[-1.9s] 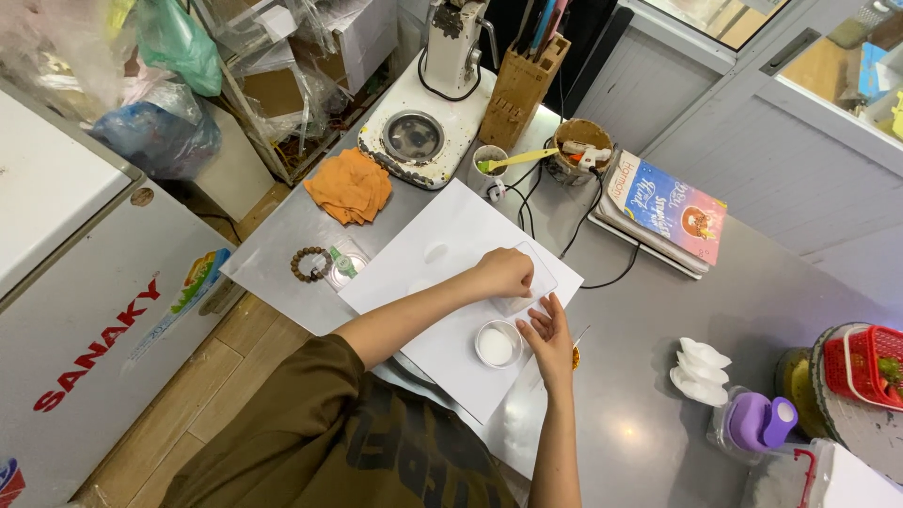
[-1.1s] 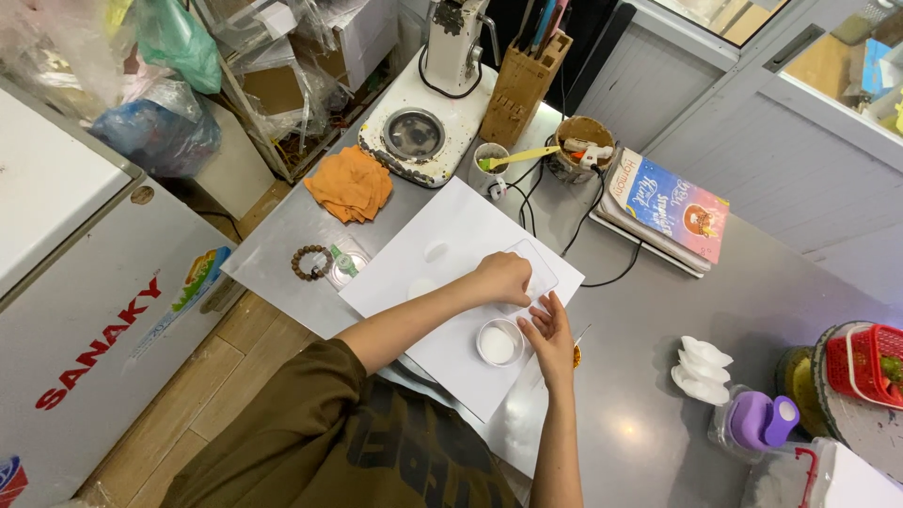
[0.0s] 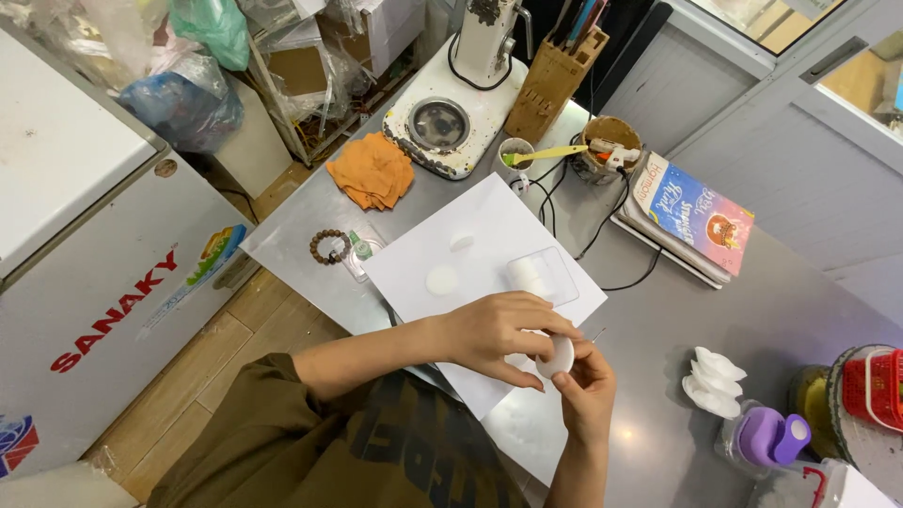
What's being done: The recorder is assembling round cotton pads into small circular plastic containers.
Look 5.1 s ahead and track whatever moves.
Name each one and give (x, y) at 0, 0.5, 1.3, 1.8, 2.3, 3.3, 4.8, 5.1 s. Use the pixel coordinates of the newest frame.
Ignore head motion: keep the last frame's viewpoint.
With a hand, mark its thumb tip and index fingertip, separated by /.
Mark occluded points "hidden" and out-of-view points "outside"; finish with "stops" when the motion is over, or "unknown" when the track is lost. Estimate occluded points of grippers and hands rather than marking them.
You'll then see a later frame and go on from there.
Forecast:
round white cotton pad: (556, 356) (560, 370) (560, 371) (548, 361) (559, 371) (568, 363) (575, 355) (575, 355)
left hand: (540, 384)/(529, 358) (543, 389)/(533, 372) (543, 394)/(539, 371) (539, 377)/(525, 359) (538, 387)/(538, 372) (549, 382)/(545, 364) (558, 356)/(550, 345) (557, 359)/(550, 344)
right hand: (559, 370)/(561, 355) (554, 390)/(563, 373) (558, 394)/(565, 366) (548, 383)/(576, 354) (579, 377)/(560, 346) (596, 376)/(574, 354) (568, 361)/(574, 354) (568, 360)/(573, 353)

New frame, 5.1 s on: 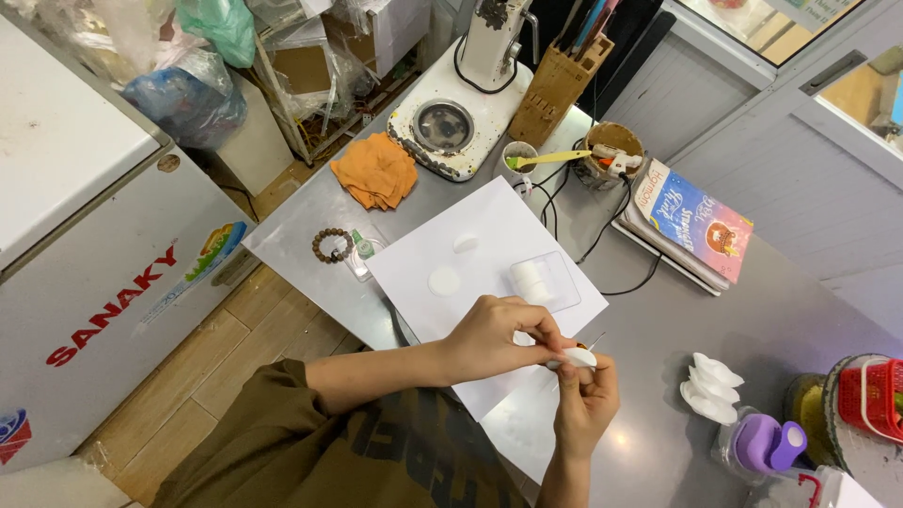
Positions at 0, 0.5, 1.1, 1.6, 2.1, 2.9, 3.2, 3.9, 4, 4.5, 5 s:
round white cotton pad: (577, 358) (570, 350) (548, 329) (547, 341) (539, 359) (549, 355) (549, 361) (545, 358) (547, 358) (548, 344) (564, 341)
left hand: (561, 361)/(553, 346) (555, 352)/(556, 340) (547, 315)/(547, 313) (543, 337)/(543, 333) (527, 344)/(524, 344) (532, 342)/(531, 338) (536, 348)/(532, 346) (537, 354)/(541, 358) (541, 353)/(546, 357) (534, 341)/(543, 338) (549, 330)/(545, 322)
right hand: (569, 363)/(574, 357) (566, 354)/(564, 354) (552, 338)/(555, 331) (550, 347)/(551, 342) (546, 363)/(550, 357) (559, 361)/(565, 360) (564, 369)/(572, 367) (551, 361)/(552, 361) (553, 358)/(554, 358) (555, 349)/(556, 345) (576, 346)/(574, 342)

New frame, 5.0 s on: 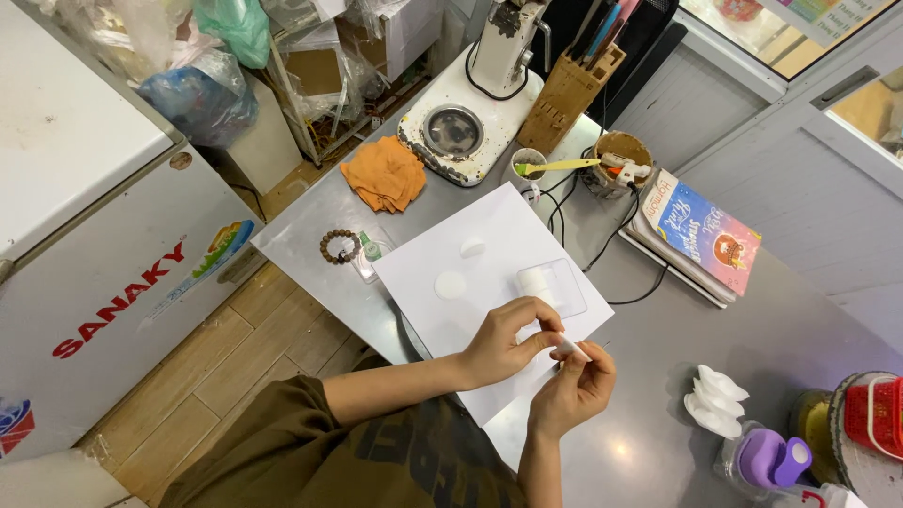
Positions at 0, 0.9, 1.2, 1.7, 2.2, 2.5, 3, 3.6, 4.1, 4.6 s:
round white cotton pad: (571, 347) (546, 356) (552, 358) (535, 361) (524, 352) (489, 292) (437, 255) stops
round white cotton pad: (450, 285) (450, 285) (450, 285) (450, 285) (450, 285) (453, 287) (457, 289) (461, 291) (531, 361) (543, 367)
left hand: (557, 336)/(553, 328) (538, 375)/(581, 338) (539, 384)/(574, 345) (519, 387)/(547, 317) (513, 385)/(540, 315) (484, 320)/(506, 256) (455, 284)/(430, 261) (465, 300)/(456, 279) (517, 374)/(536, 348) (529, 382)/(541, 362)
right hand: (583, 353)/(582, 349) (568, 344)/(571, 338) (569, 351)/(585, 357) (557, 379)/(532, 332) (532, 364)/(545, 349) (549, 358)/(553, 346) (568, 360)/(567, 360) (539, 352)/(539, 353) (556, 357)/(522, 342) (574, 365)/(542, 335)

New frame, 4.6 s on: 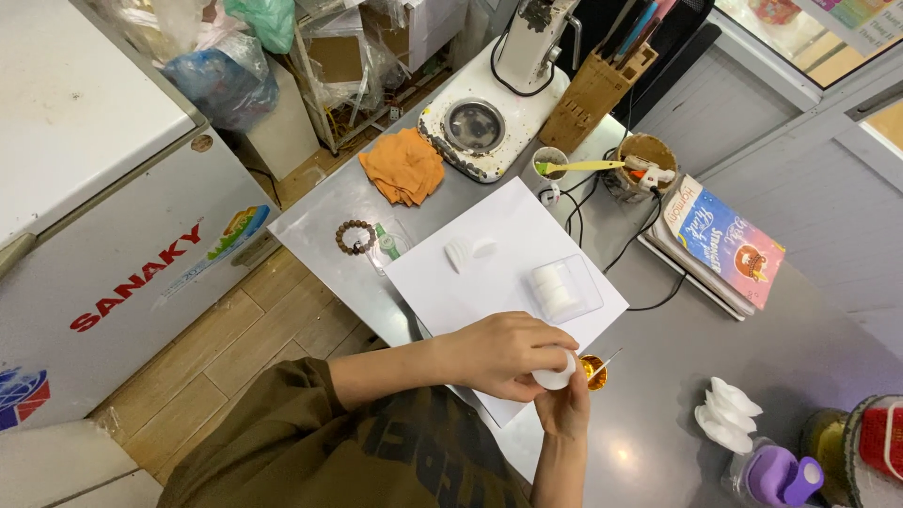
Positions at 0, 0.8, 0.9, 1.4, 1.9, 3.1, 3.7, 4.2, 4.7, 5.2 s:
round white cotton pad: (555, 371) (566, 360) (569, 357) (579, 355) (557, 345) (561, 342) (572, 352) (564, 341) (555, 352) (561, 342)
left hand: (540, 387)/(554, 367) (559, 378)/(569, 323) (559, 369)/(565, 319) (564, 354)/(558, 310) (563, 357)/(566, 337) (561, 336)/(556, 333) (560, 338)/(553, 333) (552, 324)/(548, 323) (566, 360)/(565, 351) (556, 343)/(555, 338)
right hand: (585, 370)/(553, 337) (570, 375)/(566, 346) (563, 367)/(568, 353) (571, 366)/(579, 356) (558, 354)/(560, 361) (574, 352)/(575, 349) (573, 349)/(575, 348) (579, 351)/(579, 347) (581, 358)/(580, 357) (581, 351)/(583, 344)

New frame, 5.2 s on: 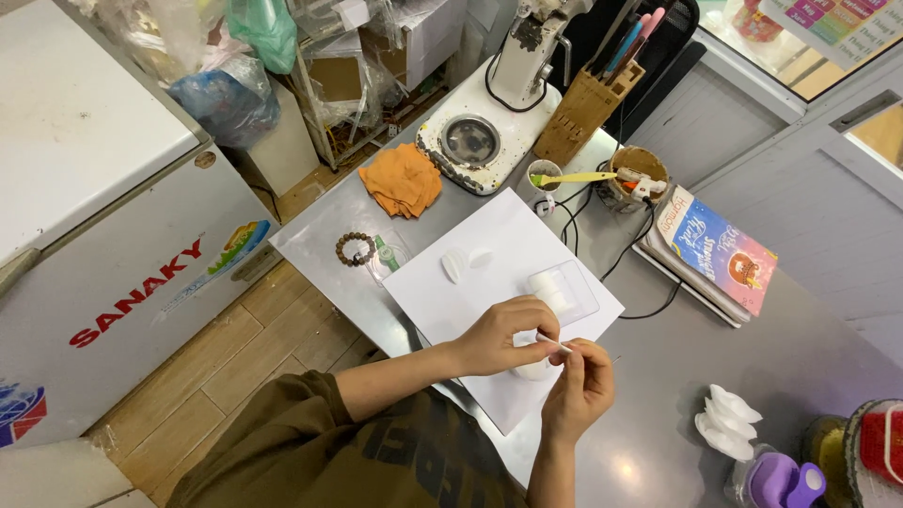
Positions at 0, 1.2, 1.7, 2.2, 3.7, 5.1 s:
round white cotton pad: (556, 344) (557, 341) (549, 333) (535, 333) (440, 389) (486, 332)
left hand: (551, 346)/(550, 341) (547, 364)/(572, 324) (540, 348)/(562, 315) (531, 337)/(553, 314) (434, 392)/(440, 386) (471, 324)/(483, 320)
right hand: (576, 355)/(578, 348) (575, 349)/(568, 353) (553, 348)/(535, 339) (546, 346)/(529, 335) (507, 397)/(500, 387) (500, 348)/(505, 339)

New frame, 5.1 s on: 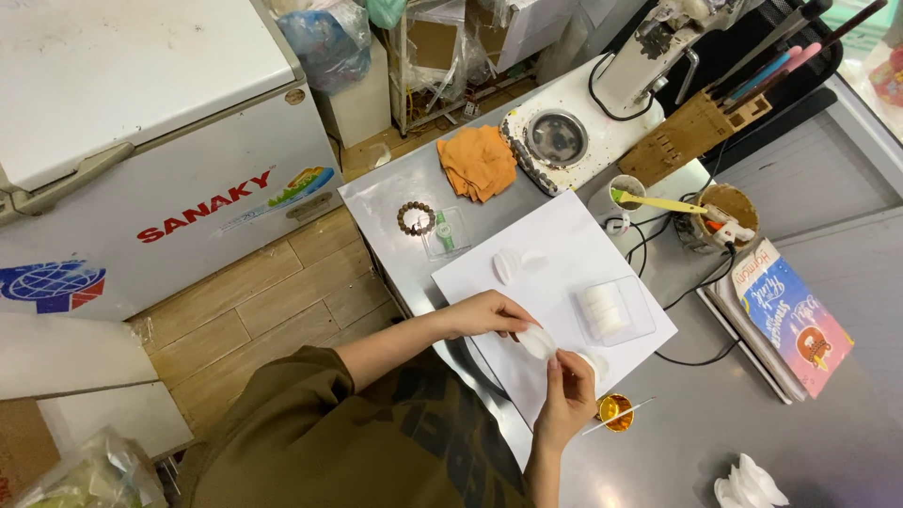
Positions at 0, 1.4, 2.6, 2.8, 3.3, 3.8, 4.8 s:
round white cotton pad: (506, 265) (506, 265) (512, 260) (539, 241) (565, 232) stops
round white cotton pad: (536, 341) (521, 242) (514, 259) (539, 242) (565, 232) stops
left hand: (525, 330)/(537, 328) (517, 223)/(519, 223) (505, 260)/(518, 262) (544, 237)/(538, 238) (548, 294)/(566, 255) (622, 335)/(622, 320) (608, 318)/(613, 311)
right hand: (552, 362)/(559, 355) (512, 358)/(513, 351) (510, 362)/(508, 355) (511, 362)/(508, 354) (513, 362)/(513, 354) stops

